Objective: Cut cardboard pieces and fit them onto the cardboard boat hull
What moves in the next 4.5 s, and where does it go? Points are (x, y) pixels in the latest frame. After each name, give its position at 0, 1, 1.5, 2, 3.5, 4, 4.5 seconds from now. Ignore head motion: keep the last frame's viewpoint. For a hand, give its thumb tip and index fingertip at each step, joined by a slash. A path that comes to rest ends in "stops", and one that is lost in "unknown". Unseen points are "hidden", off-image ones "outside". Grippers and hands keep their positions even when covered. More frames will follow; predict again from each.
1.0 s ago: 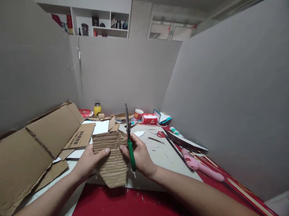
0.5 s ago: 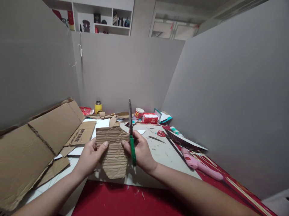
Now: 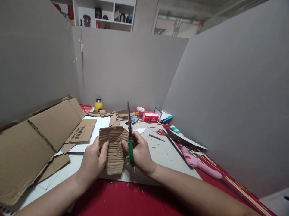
corrugated cardboard piece: (113, 149) (97, 132) (98, 133) (98, 133) (105, 140) (106, 143) (105, 152)
scissors with green and orange handles: (131, 135) (133, 134) (126, 145) hidden (127, 145) (129, 144) (128, 148)
left hand: (108, 143)/(109, 141) (95, 129)/(98, 121) (96, 130)/(99, 123) (97, 130)/(99, 122) (104, 139)/(105, 127) (106, 141)/(107, 128) (103, 137)/(105, 128)
right hand: (123, 142)/(127, 141) (128, 137)/(127, 141) (123, 152)/(123, 155) unknown

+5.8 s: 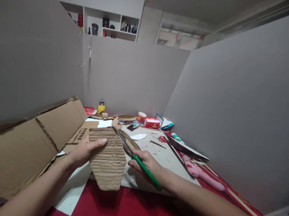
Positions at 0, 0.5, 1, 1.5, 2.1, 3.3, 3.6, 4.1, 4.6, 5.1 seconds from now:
corrugated cardboard piece: (107, 157) (86, 144) (97, 143) (103, 169) (116, 129) (98, 127) (99, 129) (100, 129) (103, 133) (84, 119)
scissors with green and orange handles: (132, 154) outside (144, 169) (146, 139) (159, 119) (136, 148) (136, 149) (139, 151) (141, 154) (131, 189)
left hand: (107, 140)/(110, 132) (89, 129)/(95, 127) (97, 131)/(100, 127) (111, 148)/(115, 145) (113, 154)/(116, 145) (104, 135)/(101, 135) (105, 135)/(102, 138) (106, 137)/(104, 142) (105, 139)/(100, 151) (90, 128)/(89, 132)
right hand: (127, 162)/(134, 166) outside (148, 181)/(153, 180) (134, 149)/(138, 147) (139, 125)/(144, 125) (132, 159)/(137, 161) (132, 158)/(137, 162) (134, 158)/(143, 166) (136, 163)/(146, 168) (142, 213)/(148, 204)

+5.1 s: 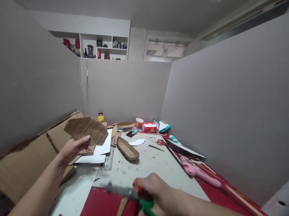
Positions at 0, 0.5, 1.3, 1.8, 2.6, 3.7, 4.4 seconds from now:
corrugated cardboard piece: (86, 131) (98, 143) (127, 140) (128, 137) (130, 142) (130, 144) (130, 148)
scissors with green and orange handles: (133, 194) (126, 215) (141, 190) stops
left hand: (92, 139)/(91, 142) (99, 141)/(101, 133) (119, 137)/(117, 139) (123, 136)/(124, 135) (123, 140)/(125, 138) (125, 140)/(126, 139) (126, 138)/(125, 142)
right hand: (140, 210)/(145, 202) (148, 215)/(139, 199) (141, 137)/(135, 135) (135, 144)/(132, 145) (137, 147)/(135, 146) (138, 150)/(135, 147) (139, 152)/(136, 149)

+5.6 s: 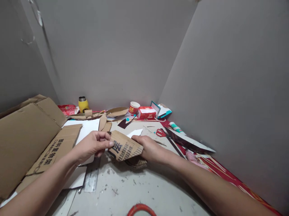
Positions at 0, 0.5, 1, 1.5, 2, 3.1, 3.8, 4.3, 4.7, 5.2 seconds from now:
corrugated cardboard piece: (125, 146) (126, 143) (124, 149) (125, 151) (123, 152) (125, 148) (121, 153) stops
cardboard boat hull: (133, 161) (133, 161) (133, 161) (133, 161) (131, 162) hidden (128, 164) stops
left hand: (115, 142)/(111, 143) (118, 143)/(116, 140) (117, 151)/(114, 151) (117, 154)/(116, 154) (115, 161)/(120, 147) (110, 155)/(116, 157) (112, 163)/(123, 158) (113, 164)/(121, 160) (113, 166)/(121, 162) (113, 163)/(121, 159)

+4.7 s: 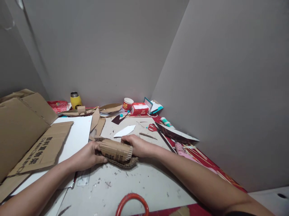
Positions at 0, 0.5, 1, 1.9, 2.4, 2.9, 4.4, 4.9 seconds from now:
corrugated cardboard piece: (116, 150) (117, 149) (117, 147) (117, 147) (118, 148) (118, 148) (119, 141) (118, 139)
cardboard boat hull: (122, 162) (123, 160) (124, 160) (124, 160) (124, 160) (124, 161) (123, 154) (124, 157)
left hand: (108, 161)/(116, 157) (108, 158)/(116, 154) (110, 152)/(111, 147) (110, 154)/(113, 146) (110, 156)/(115, 145) (111, 156)/(116, 145) (105, 147)/(108, 134) (109, 146)/(107, 133)
right hand: (129, 150)/(126, 150) (129, 149)/(126, 149) (129, 149)/(125, 149) (130, 148)/(127, 149) (130, 148)/(127, 148) (129, 149)/(127, 149) (129, 143)/(127, 141) (122, 149)/(120, 146)

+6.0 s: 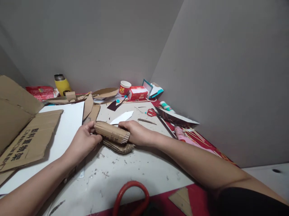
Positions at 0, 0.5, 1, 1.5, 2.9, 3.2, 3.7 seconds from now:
corrugated cardboard piece: (112, 133) (113, 136) (113, 138) (113, 139) (115, 132) stops
left hand: (103, 138)/(105, 129) (105, 146)/(107, 133) (106, 151)/(108, 140) (105, 152)/(108, 141) (93, 142)/(100, 135) (101, 142)/(99, 124) (101, 141)/(98, 121)
right hand: (123, 136)/(121, 136) (125, 136)/(123, 137) (126, 137)/(122, 138) (126, 138)/(122, 139) (126, 129)/(124, 130) (125, 133)/(126, 133) (122, 136)/(123, 133)

